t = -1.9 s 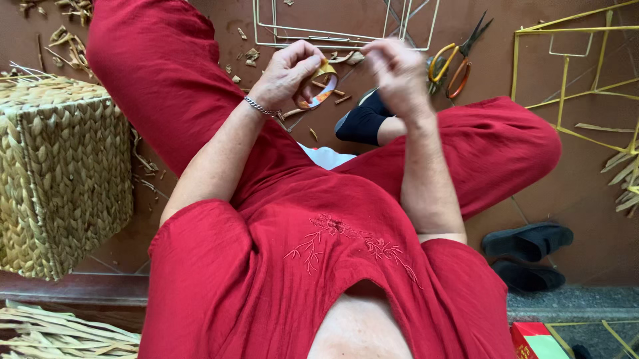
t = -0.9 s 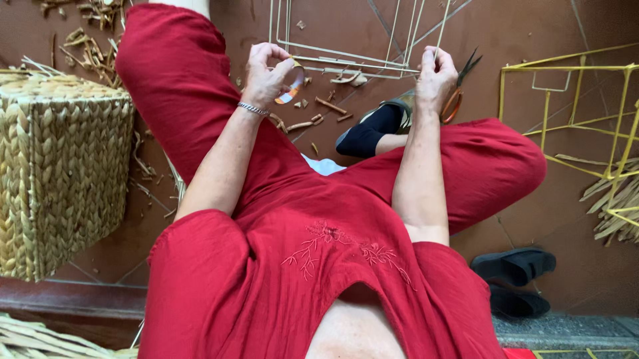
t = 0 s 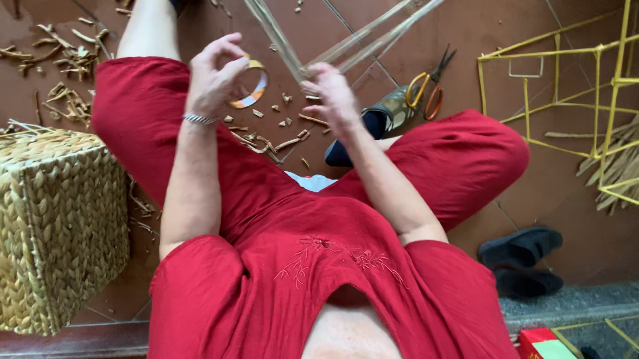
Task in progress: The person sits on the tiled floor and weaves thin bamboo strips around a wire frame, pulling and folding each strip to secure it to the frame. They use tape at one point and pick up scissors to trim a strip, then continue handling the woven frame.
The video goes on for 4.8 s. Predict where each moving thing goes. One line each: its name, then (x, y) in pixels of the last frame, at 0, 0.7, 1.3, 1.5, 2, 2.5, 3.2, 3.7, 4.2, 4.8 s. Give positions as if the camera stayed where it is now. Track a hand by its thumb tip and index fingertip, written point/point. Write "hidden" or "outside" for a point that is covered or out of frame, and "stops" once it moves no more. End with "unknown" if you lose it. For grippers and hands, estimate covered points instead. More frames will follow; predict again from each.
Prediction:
roll of yellow tape: (247, 85) (317, 74) (289, 81) (282, 85) (256, 108) (248, 122) (266, 126) (272, 127) stops
white wire basket frame: (329, 30) (280, 29) outside outside (280, 9) (279, 30) (287, 28) (287, 27) stops
scissors with yellow-orange handles: (430, 87) (430, 87) (416, 73) (417, 70) (417, 65) (460, 25) outside outside outside outside
left hand: (242, 65)/(240, 62) (327, 63)/(322, 60) (300, 64)/(295, 61) (293, 67)/(289, 64) (262, 92)/(260, 91) (255, 111)/(253, 109) (276, 119)/(273, 117) (281, 120)/(279, 119) stops
right hand: (323, 76)/(317, 68) (521, 85)/(517, 86) (383, 64)/(411, 76) (380, 58)/(420, 71) (383, 67)/(417, 73) (438, 25)/(465, 9) unknown

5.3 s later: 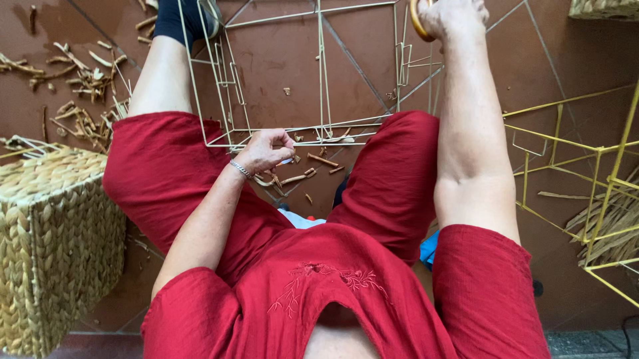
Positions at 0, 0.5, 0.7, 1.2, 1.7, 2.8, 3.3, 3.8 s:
scissors with yellow-orange handles: (421, 19) (419, 25) (423, 27) (433, 28) (428, 26) hidden hidden hidden
right hand: (414, 0)/outside outside/(452, 9) outside/(448, 21) outside/(447, 35) outside/(444, 26) unknown

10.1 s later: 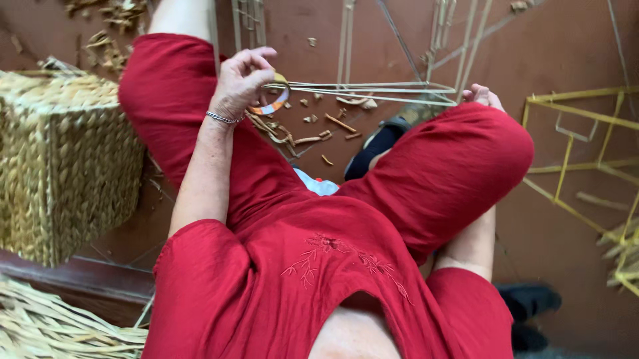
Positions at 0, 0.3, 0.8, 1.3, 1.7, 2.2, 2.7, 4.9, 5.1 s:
roll of yellow tape: (268, 95) (247, 100) (263, 48) outside (88, 39) (28, 153) (64, 137) (147, 98) (241, 130)
white wire basket frame: (344, 50) (348, 40) outside outside (303, 35) (203, 86) (208, 104) (308, 56) (282, 80)
left hand: (268, 74)/(265, 72) (245, 65)/(242, 65) unknown
right hand: (469, 83)/(462, 85) (465, 67)/(455, 66) outside outside outside outside outside (491, 5)/(483, 4) (462, 27)/outside

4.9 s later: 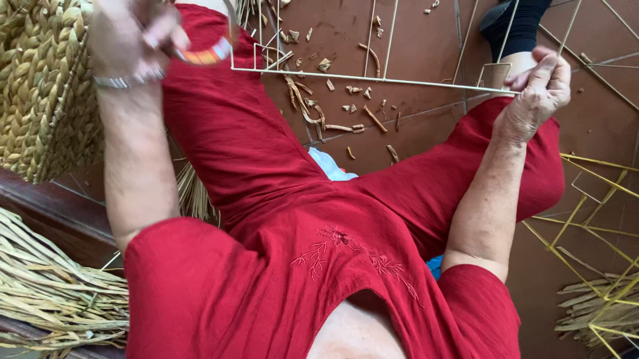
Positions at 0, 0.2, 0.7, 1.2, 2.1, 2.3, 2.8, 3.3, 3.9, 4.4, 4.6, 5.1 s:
roll of yellow tape: (203, 32) (294, 98) (379, 125) (389, 134) (422, 104) (420, 105) (428, 106) (350, 96) (323, 87) (275, 88) (273, 89) (242, 94)
white wire basket frame: (384, 45) (378, 61) (378, 61) (378, 61) (350, 39) (347, 39) (343, 39) (359, 54) (368, 53) (382, 55) (390, 52) (406, 60)
left hand: outside (283, 76)/(285, 69) (377, 130)/(391, 121) (378, 161)/(378, 137) (442, 111)/(439, 104) (435, 111)/(433, 103) (410, 122)/(419, 112) (345, 110)/(342, 104) (334, 115)/(311, 102) (288, 93)/(269, 93) (273, 104)/(259, 103) (271, 94)/(233, 91)
right hand: (553, 55)/(545, 51) (534, 67)/(590, 53) (393, 128)/(402, 120) (429, 122)/(427, 122) (521, 93)/(517, 96) (516, 92)/(515, 97) (511, 86)/(516, 93) (519, 87)/(528, 94) (544, 83)/(553, 88) (561, 81)/(565, 88) (567, 83)/(574, 86) (598, 90)/(600, 93)

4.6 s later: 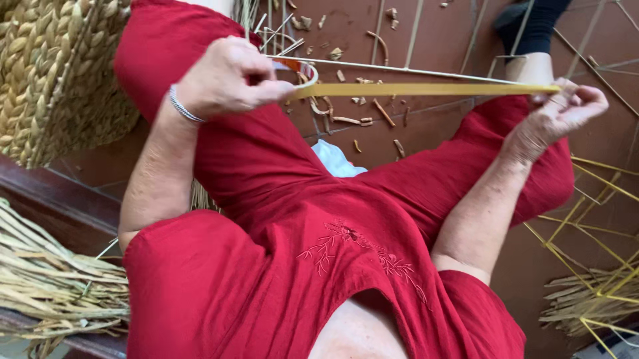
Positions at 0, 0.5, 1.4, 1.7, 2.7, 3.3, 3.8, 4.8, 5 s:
roll of yellow tape: (288, 78) (252, 81) (235, 73) (222, 68) (228, 70) (234, 66) hidden hidden hidden
white wire basket frame: (404, 45) (419, 54) (417, 59) (404, 64) (416, 63) (401, 52) outside outside outside
left hand: (287, 94)/(272, 93) (282, 83)/(243, 78) (265, 73)/(238, 77) (251, 69)/(227, 74) (260, 68)/(230, 73) (253, 70)/(246, 69) (275, 68)/(269, 70) (296, 64)/(287, 67) (296, 63)/(290, 65)
right hand: (573, 85)/(580, 88) (603, 93)/(605, 96) (597, 98)/(601, 102) (580, 98)/(581, 103) (591, 98)/(594, 99) (576, 98)/(574, 98) outside outside outside

